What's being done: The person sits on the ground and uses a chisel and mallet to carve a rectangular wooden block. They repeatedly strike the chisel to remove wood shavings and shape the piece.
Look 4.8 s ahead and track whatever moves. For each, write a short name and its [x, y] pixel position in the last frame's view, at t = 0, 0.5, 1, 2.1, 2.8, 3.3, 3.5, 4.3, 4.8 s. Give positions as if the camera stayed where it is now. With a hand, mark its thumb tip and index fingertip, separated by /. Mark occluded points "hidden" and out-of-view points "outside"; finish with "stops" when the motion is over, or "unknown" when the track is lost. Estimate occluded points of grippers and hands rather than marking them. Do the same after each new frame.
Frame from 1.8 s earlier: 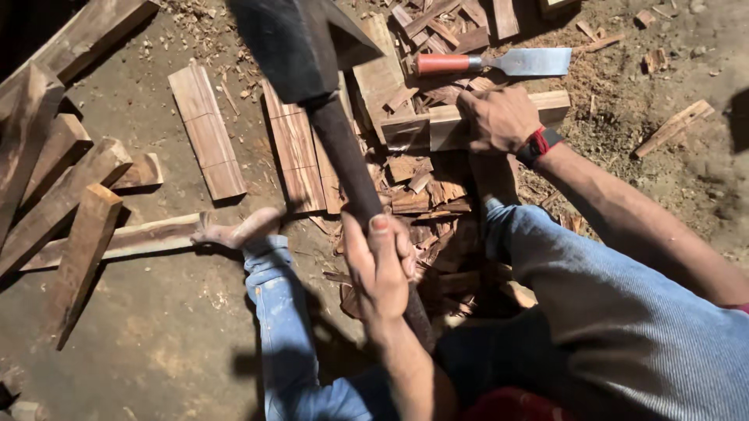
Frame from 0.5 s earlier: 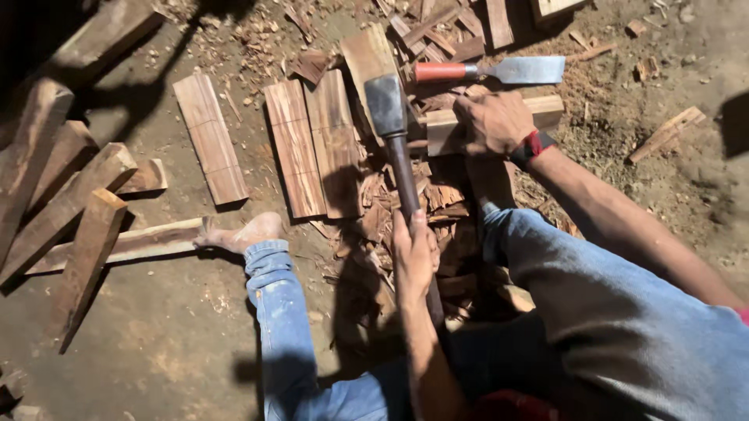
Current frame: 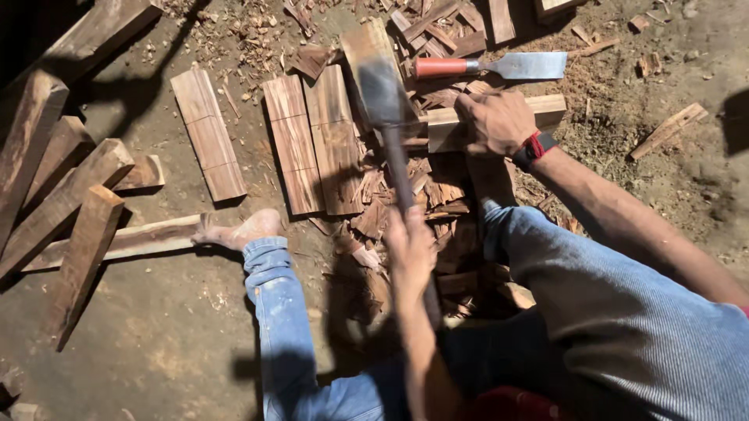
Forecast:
adze hammer with dark handle: [394, 146] [370, 134] [358, 129] [372, 134] [389, 163] [392, 164] [353, 150] [405, 245] [421, 245]
notched rectangular wooden block: [472, 125] [472, 126] [472, 126] [471, 124] [468, 124] [468, 125] [465, 125] [478, 115] [436, 79]
left hand: [409, 209]/[415, 211] [404, 208]/[410, 207] [399, 213]/[406, 213] [404, 215]/[409, 213] [401, 211]/[403, 211] [401, 215]/[401, 214] [376, 216]/[381, 215] [407, 305]/[383, 287] [427, 293]/[408, 281]
right hand: [464, 149]/[459, 90] [466, 150]/[460, 90] [465, 153]/[460, 90] [466, 151]/[466, 101] [463, 152]/[461, 101] [463, 151]/[461, 99] [459, 149]/[458, 97] [410, 126]/[387, 103] [509, 74]/[501, 54]

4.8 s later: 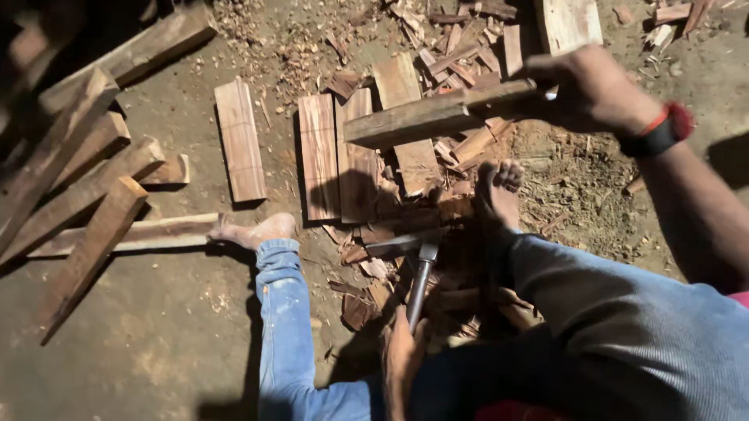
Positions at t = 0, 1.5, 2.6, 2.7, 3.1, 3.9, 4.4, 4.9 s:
adze hammer with dark handle: [423, 271] [296, 261] [337, 314] [292, 344] [305, 294] [327, 213] [287, 264] [262, 267]
chisel with orange handle: hidden [453, 92] [395, 121] [377, 138] [383, 137] [382, 144] [379, 140] [412, 139]
notched rectangular wooden block: [451, 113] [481, 153] stops
left hand: [425, 319]/[406, 307] [353, 236]/[340, 232] [389, 285]/[368, 278] [351, 314]/[326, 302] [303, 280]/[274, 258] [360, 232]/[350, 229] [325, 249]/[310, 234] [327, 237]/[312, 238]
right hand: [517, 112]/[511, 95] [412, 119]/[427, 109] [368, 142]/[382, 135] [359, 149]/[374, 141] [360, 157]/[367, 141] [368, 149]/[370, 136] [366, 157]/[381, 147] [384, 151]/[398, 143]

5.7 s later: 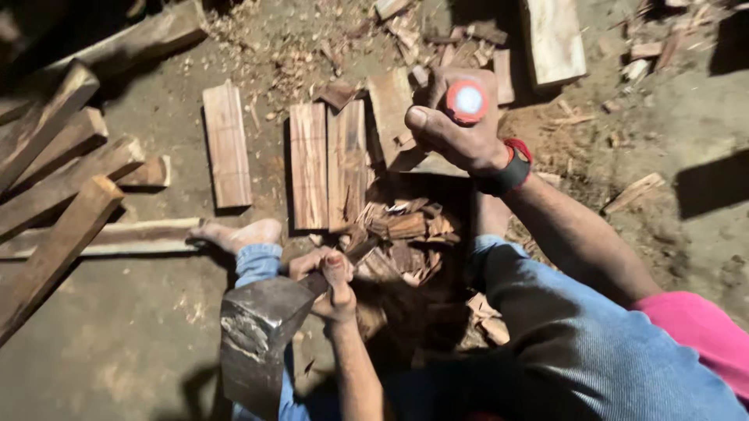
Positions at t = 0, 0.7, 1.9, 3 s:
adze hammer with dark handle: [290, 302] [303, 288] [248, 300] [285, 299]
chisel with orange handle: [461, 108] [410, 121] [396, 153] [465, 125]
left hand: [334, 263]/[322, 259] [354, 244]/[336, 242] [345, 271]/[335, 258] [332, 251]/[319, 264]
right hand: [419, 128]/[441, 131] [379, 136]/[406, 134] [386, 170]/[391, 160] [424, 126]/[447, 131]

